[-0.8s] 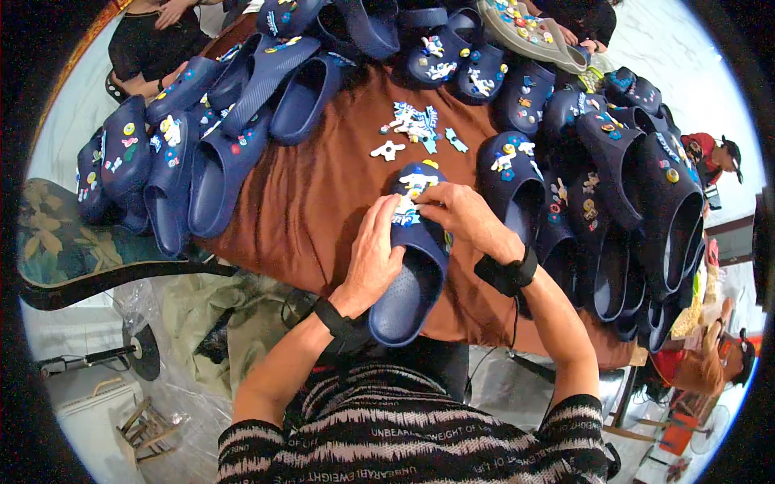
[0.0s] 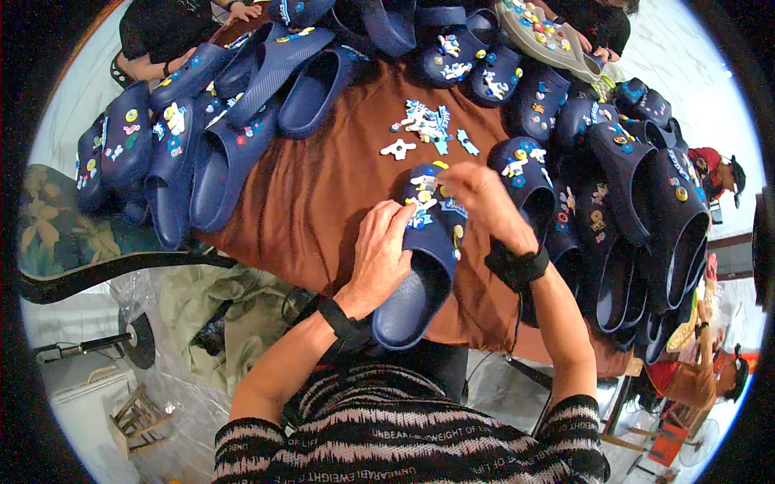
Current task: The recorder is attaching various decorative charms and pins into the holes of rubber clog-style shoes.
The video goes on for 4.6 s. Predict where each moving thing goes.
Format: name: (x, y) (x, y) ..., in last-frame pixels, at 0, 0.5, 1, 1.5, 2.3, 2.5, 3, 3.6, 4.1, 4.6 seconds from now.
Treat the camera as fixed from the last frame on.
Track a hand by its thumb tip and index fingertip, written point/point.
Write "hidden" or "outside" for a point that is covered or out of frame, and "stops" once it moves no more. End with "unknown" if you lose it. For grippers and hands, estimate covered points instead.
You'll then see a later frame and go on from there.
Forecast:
right hand: (444, 191)/(437, 185) (430, 195)/(420, 180) (432, 193)/(426, 176) (443, 176)/(444, 170) (417, 181)/(424, 170) (441, 168)/(442, 159) (470, 238)/(463, 229) (457, 239)/(468, 216) (432, 229)/(442, 200) (436, 231)/(441, 200)

